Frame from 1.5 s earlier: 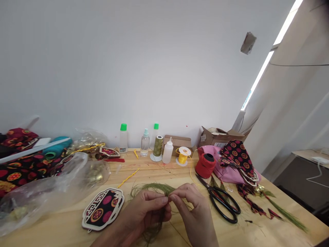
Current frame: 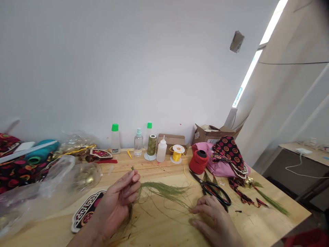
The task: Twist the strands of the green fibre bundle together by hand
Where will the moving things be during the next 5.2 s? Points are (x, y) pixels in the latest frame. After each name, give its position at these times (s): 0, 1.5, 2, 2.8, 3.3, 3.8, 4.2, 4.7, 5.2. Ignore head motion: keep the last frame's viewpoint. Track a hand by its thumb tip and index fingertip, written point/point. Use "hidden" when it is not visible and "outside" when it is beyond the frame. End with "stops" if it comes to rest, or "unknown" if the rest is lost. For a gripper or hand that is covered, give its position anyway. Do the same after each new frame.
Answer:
green fibre bundle: (131, 203) (155, 216) (156, 218) (153, 213) (153, 215) (153, 217) (155, 220) (152, 209) (127, 202)
left hand: (135, 175)/(135, 175) (166, 199)/(166, 209) (166, 201)/(168, 211) (162, 193)/(164, 199) (164, 196)/(164, 205) (166, 199)/(166, 211) (167, 203)/(164, 223) (159, 191)/(162, 192) (126, 173)/(125, 168)
right hand: (194, 218)/(191, 215) (182, 194)/(178, 199) (178, 191)/(174, 194) (167, 194)/(167, 200) (166, 191)/(166, 198) (166, 197)/(159, 196) (162, 199)/(157, 199) (156, 201)/(145, 204) (167, 226)/(161, 225)

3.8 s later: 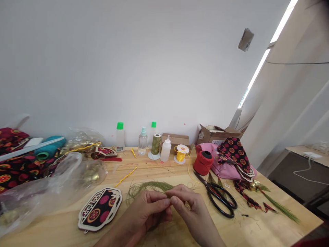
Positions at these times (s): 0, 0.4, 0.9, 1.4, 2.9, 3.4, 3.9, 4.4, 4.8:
green fibre bundle: (160, 217) (161, 220) (159, 209) (133, 200) (174, 222) (169, 219) stops
left hand: (173, 200)/(173, 212) (173, 203)/(171, 224) (166, 191)/(168, 192) (131, 171)/(131, 167) (180, 219)/(180, 229) (177, 208)/(179, 219) (179, 211)/(179, 224) (179, 210)/(179, 224) (179, 211)/(178, 226)
right hand: (172, 198)/(165, 196) (169, 199)/(163, 199) (162, 201)/(151, 203) (173, 227)/(166, 225) (184, 220)/(183, 221) (189, 202)/(185, 204) (179, 207)/(176, 209) (180, 206)/(177, 214) (178, 207)/(175, 210)

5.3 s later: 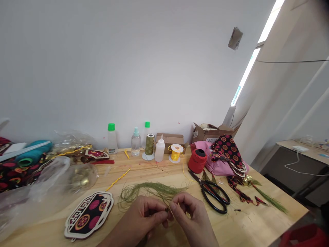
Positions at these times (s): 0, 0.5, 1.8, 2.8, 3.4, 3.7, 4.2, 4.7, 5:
green fibre bundle: (161, 222) (160, 221) (151, 218) (156, 220) (154, 215) (151, 212) (149, 216) (121, 202) (125, 202)
left hand: (171, 213)/(171, 226) (169, 211)/(171, 222) (162, 196)/(167, 201) (166, 203)/(165, 218) (162, 197)/(166, 200) (159, 193)/(162, 194) (158, 193)/(161, 196) (122, 174)/(121, 168) (129, 173)/(129, 172)
right hand: (171, 204)/(172, 215) (179, 207)/(175, 200) (163, 196)/(161, 202) (167, 199)/(163, 203) (171, 197)/(164, 194) (155, 204)/(142, 212) (156, 205)/(149, 227) (160, 235)/(159, 246) (194, 228)/(192, 216)

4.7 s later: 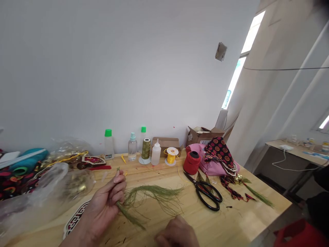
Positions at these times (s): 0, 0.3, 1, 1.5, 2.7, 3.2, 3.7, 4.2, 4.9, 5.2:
green fibre bundle: (120, 204) (123, 204) (135, 212) (128, 208) (131, 203) (133, 207) (140, 207) (141, 205) (147, 206) (142, 204)
left hand: (120, 178)/(119, 172) (126, 177)/(127, 175) (148, 188)/(149, 196) (139, 179)/(140, 187) (140, 181)/(142, 186) (144, 182)/(148, 185) (150, 190)/(153, 199) (151, 185)/(153, 187) (153, 189)/(154, 197) (145, 183)/(146, 186)
right hand: (157, 234)/(156, 246) (189, 227)/(187, 216) (182, 213)/(181, 215) (156, 214)/(151, 221) (158, 176)/(160, 180) (151, 197)/(150, 192) (154, 186)/(151, 187) (153, 187)/(155, 193) (154, 184)/(155, 191) (156, 182)/(157, 189)

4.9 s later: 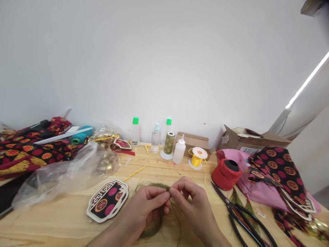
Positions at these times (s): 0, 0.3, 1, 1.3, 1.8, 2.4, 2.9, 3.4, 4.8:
green fibre bundle: (161, 214) (154, 210) (140, 203) (154, 202) (117, 179) (131, 192) (136, 197) (137, 200) (151, 208)
left hand: (170, 194)/(171, 205) (161, 184)/(162, 188) (145, 172)/(146, 172) (155, 176)/(156, 179) (114, 154)/(110, 149) (135, 165)/(135, 163) (141, 168)/(141, 168) (145, 170)/(145, 171) (163, 185)/(167, 189)
right hand: (172, 189)/(172, 197) (175, 186)/(175, 195) (152, 223)/(153, 209) (151, 215)/(148, 233) (172, 222)/(167, 221) (177, 223)/(177, 226) (177, 211)/(181, 213) (163, 240)/(165, 225) (167, 199)/(172, 193)

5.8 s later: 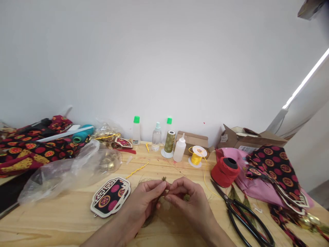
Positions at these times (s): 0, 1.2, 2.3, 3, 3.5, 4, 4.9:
green fibre bundle: (155, 204) (160, 214) (129, 183) (134, 191) (139, 196) (138, 197) (161, 207)
left hand: (167, 184)/(172, 185) (175, 199)/(171, 218) (124, 158)/(122, 153) (135, 161)/(134, 159) (142, 165)/(142, 166) (143, 166)/(144, 167) (166, 183)/(171, 183)
right hand: (166, 198)/(169, 193) (171, 193)/(171, 199) (178, 221)/(177, 218) (186, 209)/(186, 204) (182, 207)/(182, 208) (185, 186)/(188, 191) (173, 193)/(175, 199)

